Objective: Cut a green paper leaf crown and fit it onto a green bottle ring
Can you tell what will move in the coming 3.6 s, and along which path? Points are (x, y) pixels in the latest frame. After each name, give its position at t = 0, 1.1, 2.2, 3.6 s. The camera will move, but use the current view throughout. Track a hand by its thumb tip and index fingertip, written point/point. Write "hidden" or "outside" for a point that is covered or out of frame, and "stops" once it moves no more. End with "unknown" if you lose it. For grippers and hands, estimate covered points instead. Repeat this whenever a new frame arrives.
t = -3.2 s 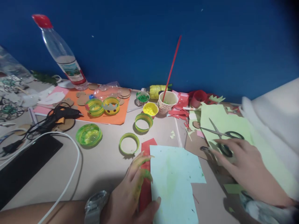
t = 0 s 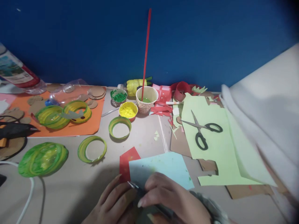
black and clear pen: hidden (196, 181) (189, 183) (160, 174)
small green paper with drawn eyes: hidden hidden (146, 213) (138, 219)
light blue paper sheet: (161, 177) (167, 189) (173, 194) (175, 188)
red paper sheet: (127, 165) (132, 182) (131, 173) (131, 173)
left hand: (134, 208)/(136, 204) (131, 211)/(129, 193) (141, 216)/(140, 219) (134, 220)/outside

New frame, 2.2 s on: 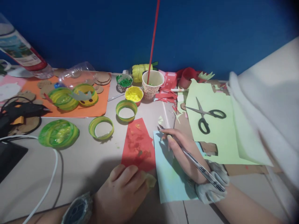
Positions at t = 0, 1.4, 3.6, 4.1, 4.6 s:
black and clear pen: (191, 158) (163, 153) stops
small green paper with drawn eyes: (150, 180) (146, 180) (131, 177) (139, 157) (136, 151)
light blue paper sheet: (175, 168) (177, 162) stops
left hand: (146, 182)/(145, 185) (142, 181)/(135, 184) (129, 178)/(118, 184) (131, 160)/(130, 172) (130, 154)/(129, 169)
right hand: (168, 137)/(161, 132) (150, 173)/(156, 181) outside/(59, 73) (198, 112)/(202, 111) (216, 117)/(217, 114)

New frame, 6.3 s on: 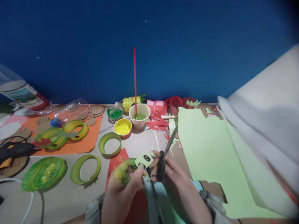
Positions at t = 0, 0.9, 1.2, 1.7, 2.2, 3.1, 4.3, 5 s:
black-handled scissors: (164, 156) (152, 178) (150, 179) (154, 184) (154, 185) (150, 189) (149, 189) (148, 187)
small green paper with drawn eyes: (144, 161) (136, 166) (140, 168) (141, 174) (139, 179) (135, 187) (135, 183) (133, 186)
left hand: (141, 166)/(139, 180) (132, 170)/(132, 171) (136, 173)/(135, 169) (142, 179)/(140, 172) (143, 185)/(144, 176) (136, 183)/(141, 190) (136, 179)/(137, 190) (133, 180)/(135, 186)
right hand: (164, 161)/(153, 154) (151, 216)/(145, 197) (152, 218)/(144, 189) (152, 219)/(142, 188) (158, 223)/(146, 186) outside/(148, 205) (154, 213)/(150, 201) (150, 220)/(150, 214)

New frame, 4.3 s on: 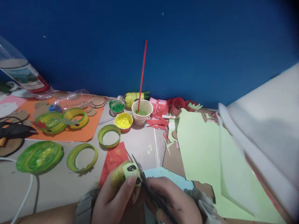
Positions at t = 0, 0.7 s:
right hand: (148, 204)/(145, 193) (144, 210)/(143, 205)

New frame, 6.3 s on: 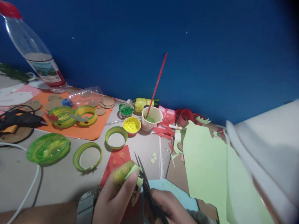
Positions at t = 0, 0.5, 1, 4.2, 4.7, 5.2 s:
left hand: (135, 171)/(133, 170) (136, 178)/(135, 182) (140, 174)/(138, 187) (133, 170)/(132, 171) (134, 172)/(134, 175) (137, 174)/(133, 194)

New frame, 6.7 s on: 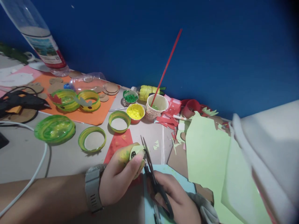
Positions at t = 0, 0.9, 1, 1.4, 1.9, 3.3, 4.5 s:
right hand: (151, 190)/(154, 200) (150, 189)/(155, 199) (151, 188)/(155, 198) (148, 188)/(159, 196) stops

